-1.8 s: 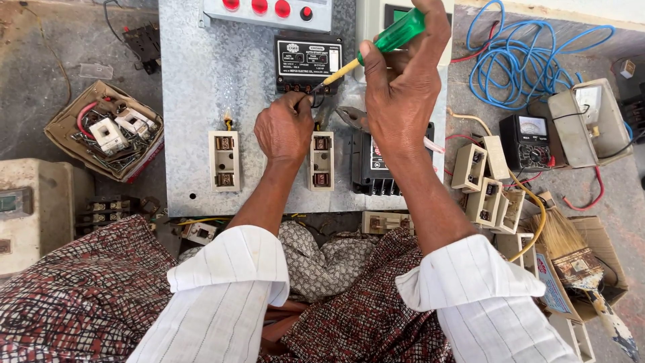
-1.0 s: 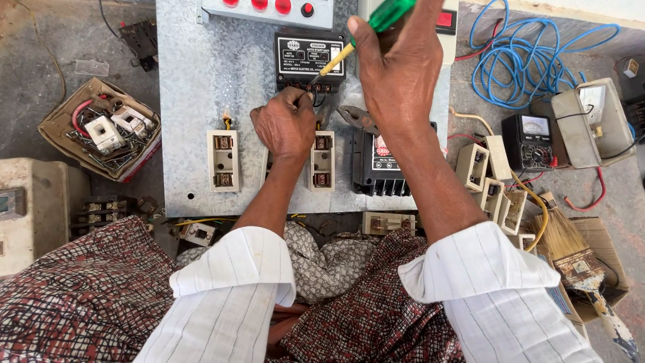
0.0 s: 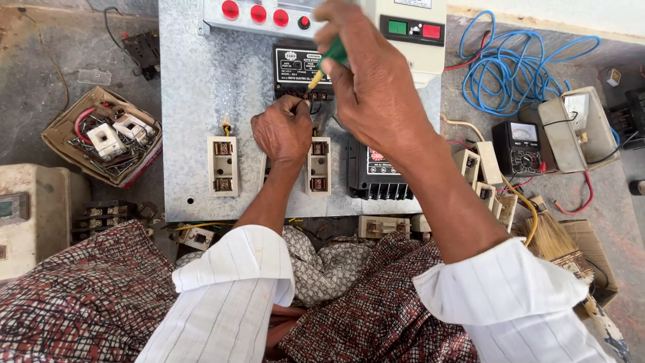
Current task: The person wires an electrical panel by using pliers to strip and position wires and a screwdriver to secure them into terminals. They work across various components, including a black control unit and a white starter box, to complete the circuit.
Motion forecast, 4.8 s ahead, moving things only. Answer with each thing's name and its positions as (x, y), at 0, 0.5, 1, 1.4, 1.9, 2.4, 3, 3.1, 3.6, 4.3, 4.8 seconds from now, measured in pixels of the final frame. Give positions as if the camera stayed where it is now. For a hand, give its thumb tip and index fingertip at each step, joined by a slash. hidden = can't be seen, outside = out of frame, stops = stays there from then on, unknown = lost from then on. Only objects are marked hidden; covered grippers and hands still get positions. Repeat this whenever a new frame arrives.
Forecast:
green-handled screwdriver with yellow shaft: (326, 65) (331, 58) (328, 65) (319, 60) (329, 32) (336, 29) (340, 61) (337, 61) (324, 65) (325, 68) (317, 66)
thin black wire: (315, 109) (318, 110) (316, 109) (304, 111) (298, 116) stops
left hand: (303, 103)/(303, 109) (306, 103)/(305, 106) (303, 102)/(304, 106) (288, 103)/(286, 89) (334, 37)/(345, 44) (337, 34)/(352, 29) (294, 99)/(291, 89) (288, 117)/(287, 101) (299, 110)/(295, 111) (308, 115)/(297, 109) (304, 114)/(294, 112)
right hand: (332, 55)/(334, 11) (318, 51)/(334, 23) (330, 64)/(328, 31) (315, 58)/(312, 24) (316, 32)/outside (322, 37)/(327, 8) (326, 57)/(350, 33) (327, 54)/(349, 31) (320, 46)/(349, 25) (353, 74)/(347, 59) (310, 61)/(338, 40)

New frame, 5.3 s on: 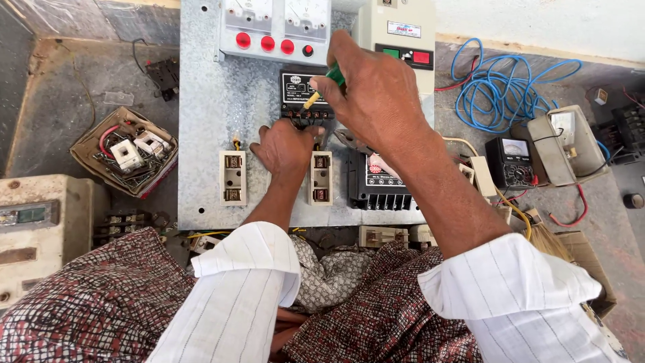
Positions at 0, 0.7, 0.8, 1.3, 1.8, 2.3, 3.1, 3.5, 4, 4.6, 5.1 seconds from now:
green-handled screwdriver with yellow shaft: (324, 88) (322, 85) (317, 87) (298, 95) (303, 96) (312, 100) (341, 113) (364, 145) (368, 166) (352, 185) (338, 204)
thin black wire: (313, 127) (317, 127) (314, 128) (300, 119) (301, 128) (307, 126) (317, 127) (316, 130) (330, 129) (338, 129) (336, 125)
left hand: (321, 132)/(301, 138) (304, 130)/(300, 125) (302, 128)/(298, 123) (301, 127)/(296, 127) (300, 128)/(298, 127) (303, 130)/(300, 130) (298, 137)/(299, 131) (292, 132)/(300, 128) (304, 145)/(313, 143) (301, 148)/(314, 137) (306, 151)/(317, 145)
right hand: (316, 84)/(338, 64) (310, 82)/(333, 62) (303, 77)/(324, 67) (288, 35)/(304, 77) (313, 92)/(302, 71) (315, 88)/(327, 75) (350, 116)/(358, 107) (385, 152)/(389, 141) (385, 178)/(394, 173) (358, 198)/(363, 192) (348, 172)/(346, 159)

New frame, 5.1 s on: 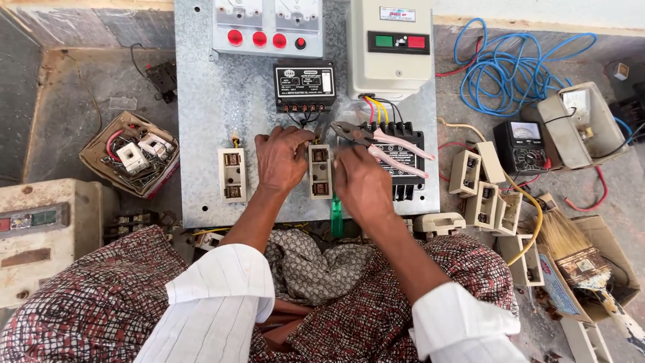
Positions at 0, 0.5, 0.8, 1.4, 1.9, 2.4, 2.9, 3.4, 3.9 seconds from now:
pink-handled pliers: (375, 142) (375, 142) (375, 142) (375, 142) (375, 142) (369, 137) (369, 148) (362, 143) (357, 145)
right hand: (340, 165)/(338, 152) (317, 145)/(320, 145) (316, 145)/(314, 149) (315, 139)/(315, 141) (317, 151)/(321, 139) (338, 135)/(340, 141) (372, 162)/(380, 147) (394, 163)/(384, 132) (392, 160)/(391, 140)

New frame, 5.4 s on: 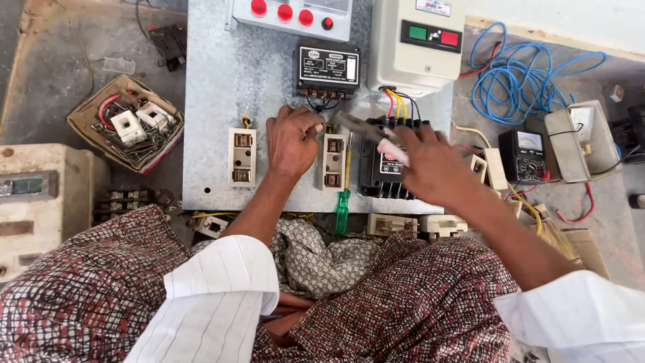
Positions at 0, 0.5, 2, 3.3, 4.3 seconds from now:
green-handled screwdriver with yellow shaft: (345, 192) (345, 192) (345, 192) (345, 192) (372, 161)
pink-handled pliers: (384, 140) (373, 143) (396, 146) (403, 147) (403, 147)
left hand: (313, 129)/(322, 126) (313, 131)/(324, 127) (314, 131)/(323, 126) (314, 133)/(326, 127) (309, 114)/(309, 112)
right hand: (407, 171)/(402, 130) (405, 162)/(402, 134) (398, 166)/(400, 157) (343, 140)/(354, 144) (372, 175)/(375, 151)

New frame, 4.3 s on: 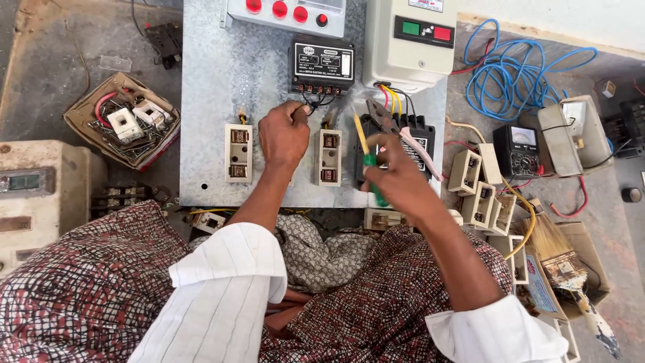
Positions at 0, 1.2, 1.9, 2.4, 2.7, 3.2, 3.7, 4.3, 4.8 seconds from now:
green-handled screwdriver with yellow shaft: (368, 156) (390, 130) (375, 104) (363, 83) (354, 61) (338, 60) (331, 58) (329, 58) (322, 55)
right hand: (368, 170)/(370, 146) (398, 143)/(400, 125) (385, 109)/(395, 102) (375, 79)/(390, 64) (363, 53)/(382, 32) (343, 49)/(354, 22) (331, 40)/(343, 14) (324, 40)/(331, 17) (319, 47)/(321, 13)

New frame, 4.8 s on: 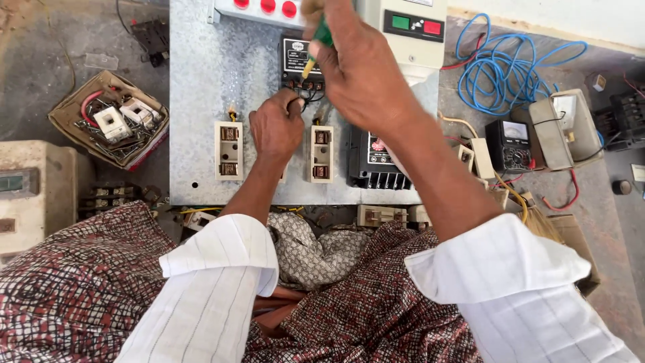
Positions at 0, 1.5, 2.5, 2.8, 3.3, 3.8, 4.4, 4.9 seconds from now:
green-handled screwdriver with yellow shaft: (315, 52) (332, 59) (339, 58) (337, 74) (336, 76) (322, 62) (310, 66) (310, 67)
left hand: (297, 104)/(297, 101) (307, 107)/(300, 101) (312, 102)/(292, 115) (309, 92)/(292, 114) (307, 93)/(291, 112) (299, 101)/(292, 104) (297, 104)/(294, 105) (294, 105)/(293, 108)
right hand: (313, 45)/(314, 10) (323, 42)/(338, 20) (347, 38)/(365, 18) (351, 57)/(368, 40) (366, 81)/(366, 69) (352, 6)/(341, 44) (297, 31)/(328, 32) (306, 69)/(321, 39)

